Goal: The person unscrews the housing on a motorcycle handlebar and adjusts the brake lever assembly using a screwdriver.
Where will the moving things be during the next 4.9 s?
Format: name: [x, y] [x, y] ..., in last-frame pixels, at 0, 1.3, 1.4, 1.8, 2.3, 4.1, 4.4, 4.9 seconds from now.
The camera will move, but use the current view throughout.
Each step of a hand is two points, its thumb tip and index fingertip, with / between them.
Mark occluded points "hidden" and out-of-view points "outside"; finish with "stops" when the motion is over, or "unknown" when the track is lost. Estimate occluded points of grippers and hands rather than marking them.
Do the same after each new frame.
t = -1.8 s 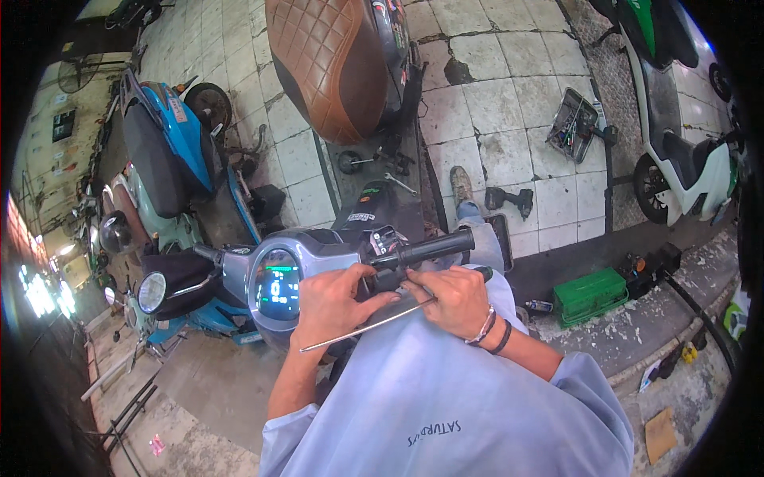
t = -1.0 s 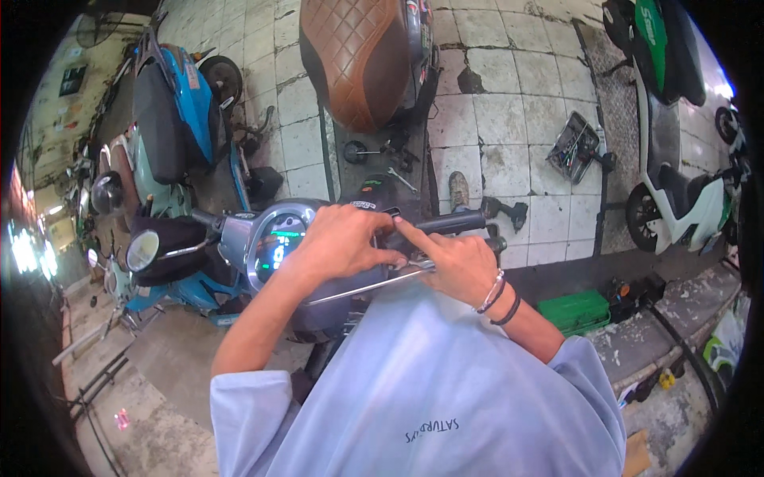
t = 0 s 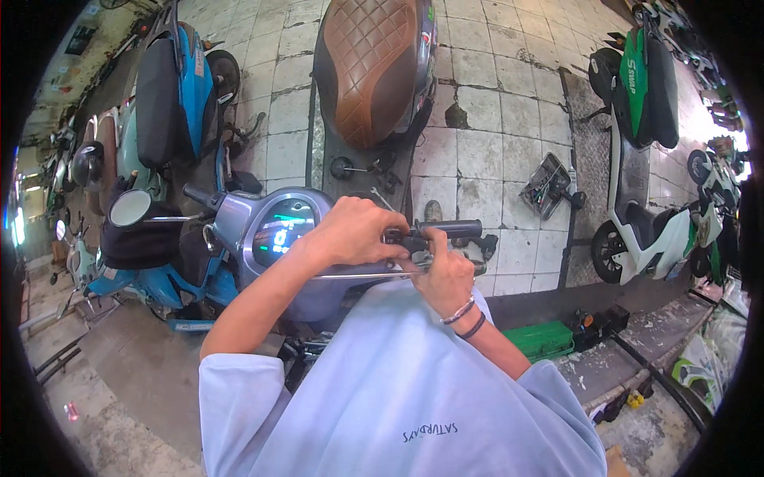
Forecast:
long screwdriver with black and green handle: [396, 274] [403, 292] [404, 291] [410, 310] [409, 317] [392, 262] [387, 269] [406, 259]
silver brake lever: [414, 265] [418, 265] [416, 266] [412, 263] [430, 268] hidden hidden hidden
left hand: [402, 254]/[399, 227] [380, 226]/[391, 218] [380, 225]/[389, 217] [387, 269]/[392, 243] [386, 272]/[389, 247] [393, 257]/[388, 237] stops
right hand: [400, 255]/[426, 228] [419, 266]/[427, 249] [419, 266]/[427, 249] [415, 276]/[421, 261] [411, 288]/[410, 273] [407, 264]/[411, 238] [401, 261]/[415, 245] [405, 267]/[424, 259]

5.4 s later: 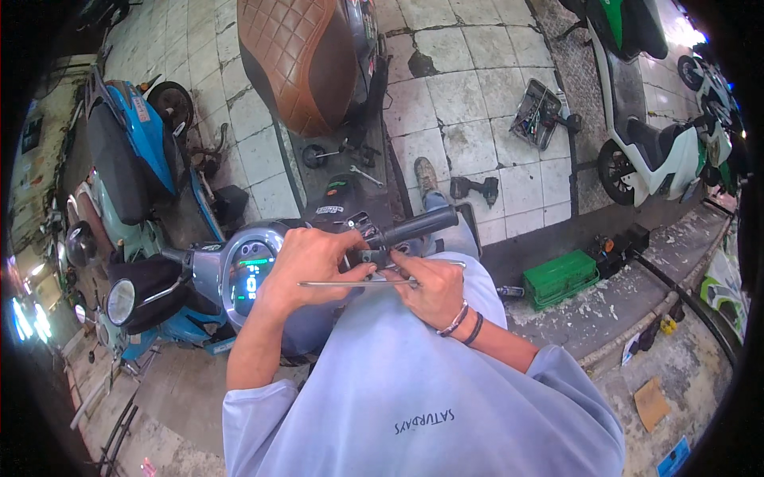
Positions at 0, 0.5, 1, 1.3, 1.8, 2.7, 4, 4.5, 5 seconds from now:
long screwdriver with black and green handle: [384, 284] [382, 277] [376, 283] [374, 287] [371, 301] [382, 287] [383, 234] [382, 236] [407, 227]
left hand: [366, 268]/[359, 247] [372, 259]/[358, 241] [376, 261]/[363, 218] [377, 262]/[375, 217] [377, 262]/[376, 224] [380, 267]/[374, 231] [372, 256]/[361, 245] [366, 252]/[357, 241] [369, 253]/[358, 248]
right hand: [388, 272]/[395, 252] [388, 262]/[393, 243] [387, 271]/[387, 244] [388, 266]/[387, 244] [383, 274]/[386, 251] [390, 277]/[393, 250] [386, 256]/[378, 256] [380, 263]/[372, 239] [380, 243]/[382, 259]

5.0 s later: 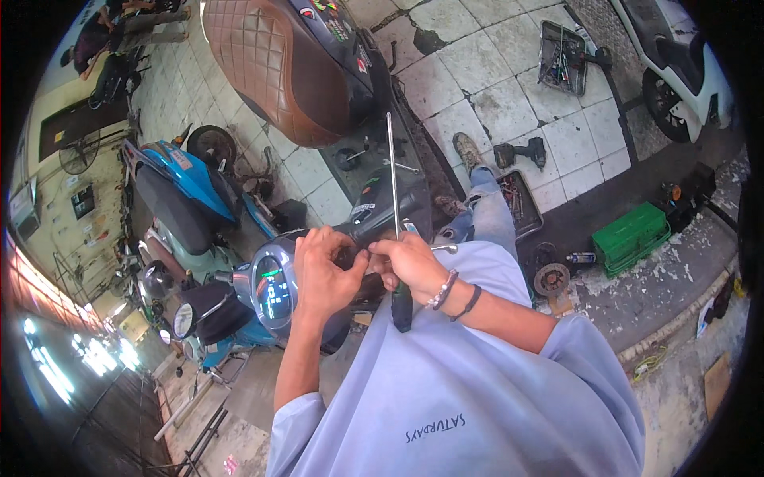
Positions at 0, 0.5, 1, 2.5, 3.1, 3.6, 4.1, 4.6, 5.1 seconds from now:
long screwdriver with black and green handle: [396, 221] [403, 216] [412, 215] [411, 226] [395, 227] [396, 218] [386, 229] [383, 222] [386, 211]
silver brake lever: [438, 247] [444, 241] [438, 230] [425, 240] [425, 237] [428, 232] [431, 240] [430, 228] [434, 232]
black handlebar switch housing: hidden hidden hidden [352, 209] [348, 204] [352, 208] [346, 231] stops
left hand: [364, 252]/[351, 250] [366, 250]/[356, 245] [367, 242]/[353, 238] [371, 246]/[341, 236] [371, 242]/[343, 233] [363, 223]/[337, 230] [329, 250]/[329, 236] [346, 236]/[342, 221] [343, 229]/[345, 219]
right hand: [371, 241]/[374, 257] [376, 235]/[394, 240] [383, 233]/[398, 243] [375, 252]/[380, 245] [362, 252]/[367, 254] [362, 252]/[371, 249] [356, 251]/[370, 249] [356, 232]/[371, 244] [357, 226]/[370, 238]

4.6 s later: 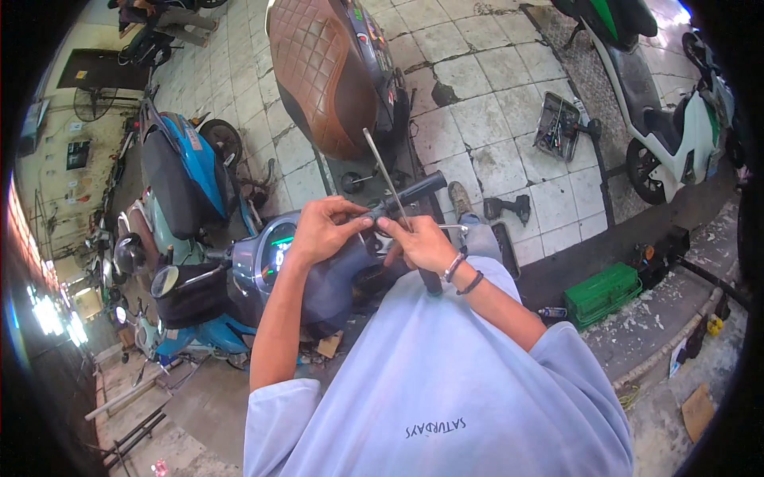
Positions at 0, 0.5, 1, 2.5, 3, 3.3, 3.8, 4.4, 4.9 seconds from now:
long screwdriver with black and green handle: [403, 215] [408, 206] [407, 209] [379, 203] [375, 207] [381, 207] [389, 241] [389, 238] [392, 252]
silver brake lever: [443, 227] [446, 231] [445, 229] [398, 246] [398, 246] [398, 246] hidden hidden hidden
left hand: [368, 220]/[365, 209] [368, 213]/[370, 206] [364, 204]/[361, 198] [367, 219]/[360, 202] [374, 225]/[365, 198] [379, 228]/[368, 198] [376, 227]/[364, 204] [378, 234]/[369, 214] [372, 246]/[365, 210]
right hand: [380, 216]/[385, 237] [382, 211]/[385, 231] [384, 204]/[391, 227] [388, 225]/[381, 192] [388, 229]/[384, 196] [385, 229]/[386, 197] [397, 226]/[380, 202] [398, 234]/[386, 211] [408, 244]/[401, 229]

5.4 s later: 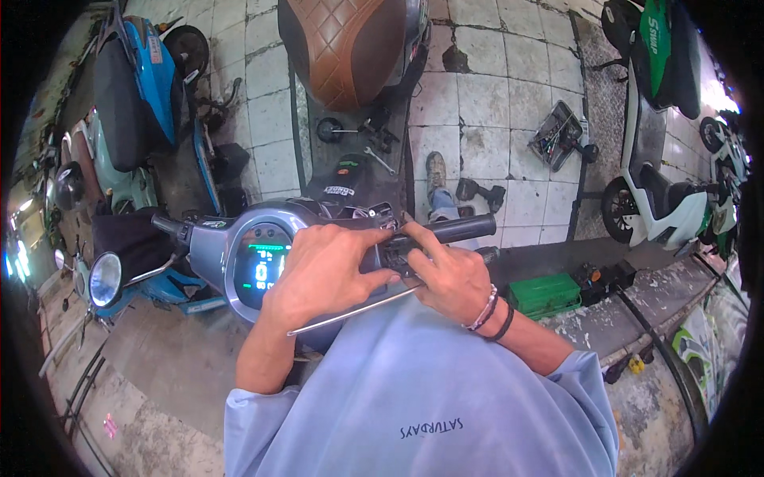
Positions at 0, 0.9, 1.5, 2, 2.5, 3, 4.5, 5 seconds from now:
long screwdriver with black and green handle: [398, 296] [404, 289] [405, 292] [402, 296] [411, 265] [412, 273] [410, 251] [384, 155]
silver brake lever: hidden hidden hidden hidden hidden hidden [418, 264] [458, 295]
black handlebar switch housing: [386, 222] [391, 235] [404, 235] [395, 241] [404, 233] [407, 233] [389, 229] [383, 219]
left hand: [392, 275]/[381, 235] [387, 265]/[380, 221] [387, 268]/[371, 232] [409, 252]/[389, 227] [393, 265]/[387, 237] [395, 266]/[384, 236] [395, 265]/[407, 276] [419, 292]/[417, 267]
right hand: [416, 276]/[420, 259] [420, 272]/[418, 250] [421, 271]/[419, 255] [412, 269]/[412, 250] [429, 266]/[414, 230] [430, 267]/[415, 230] [418, 255]/[416, 223] [398, 181]/[400, 172]

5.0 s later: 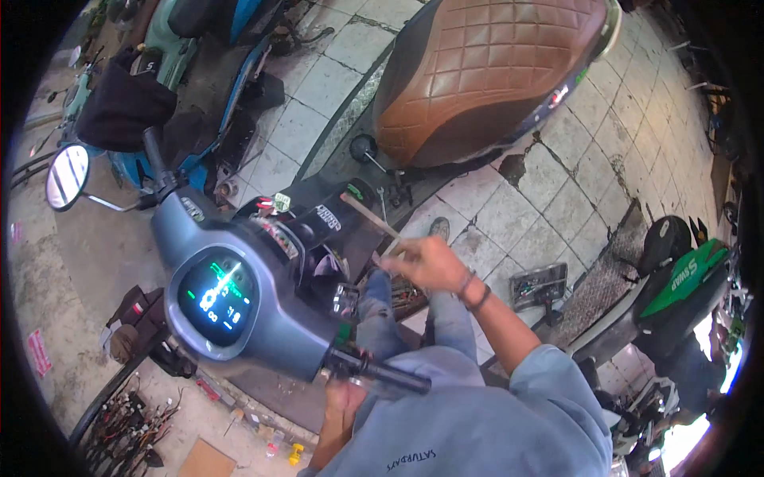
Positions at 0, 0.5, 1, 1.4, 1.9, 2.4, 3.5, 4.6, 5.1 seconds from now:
long screwdriver with black and green handle: [394, 235] [400, 195] [417, 198] [435, 231] [525, 253] [477, 256] [504, 244] [542, 128] hidden
round side mirror with phone holder: [384, 171] [384, 171] [383, 180] [395, 215] [510, 252] [439, 242] [491, 212] [532, 30] [533, 30]
silver brake lever: [364, 385] [369, 385] [374, 384] [377, 383] [378, 354] [374, 357] stops
left hand: [335, 368]/[348, 341] [349, 385]/[353, 369] [344, 379]/[352, 357] [344, 358]/[355, 338] [347, 320]/[354, 326] [342, 323]/[350, 325] [336, 325]/[343, 328] [344, 334]/[347, 326] [340, 332]/[348, 329]
right hand: [386, 271]/[395, 257] [384, 195]/[404, 187] [401, 202]/[410, 198] [421, 245]/[426, 242] [482, 273]/[480, 268] [442, 270]/[442, 265] [471, 234]/[468, 239] [513, 107]/[518, 115] [363, 258]/[353, 289]

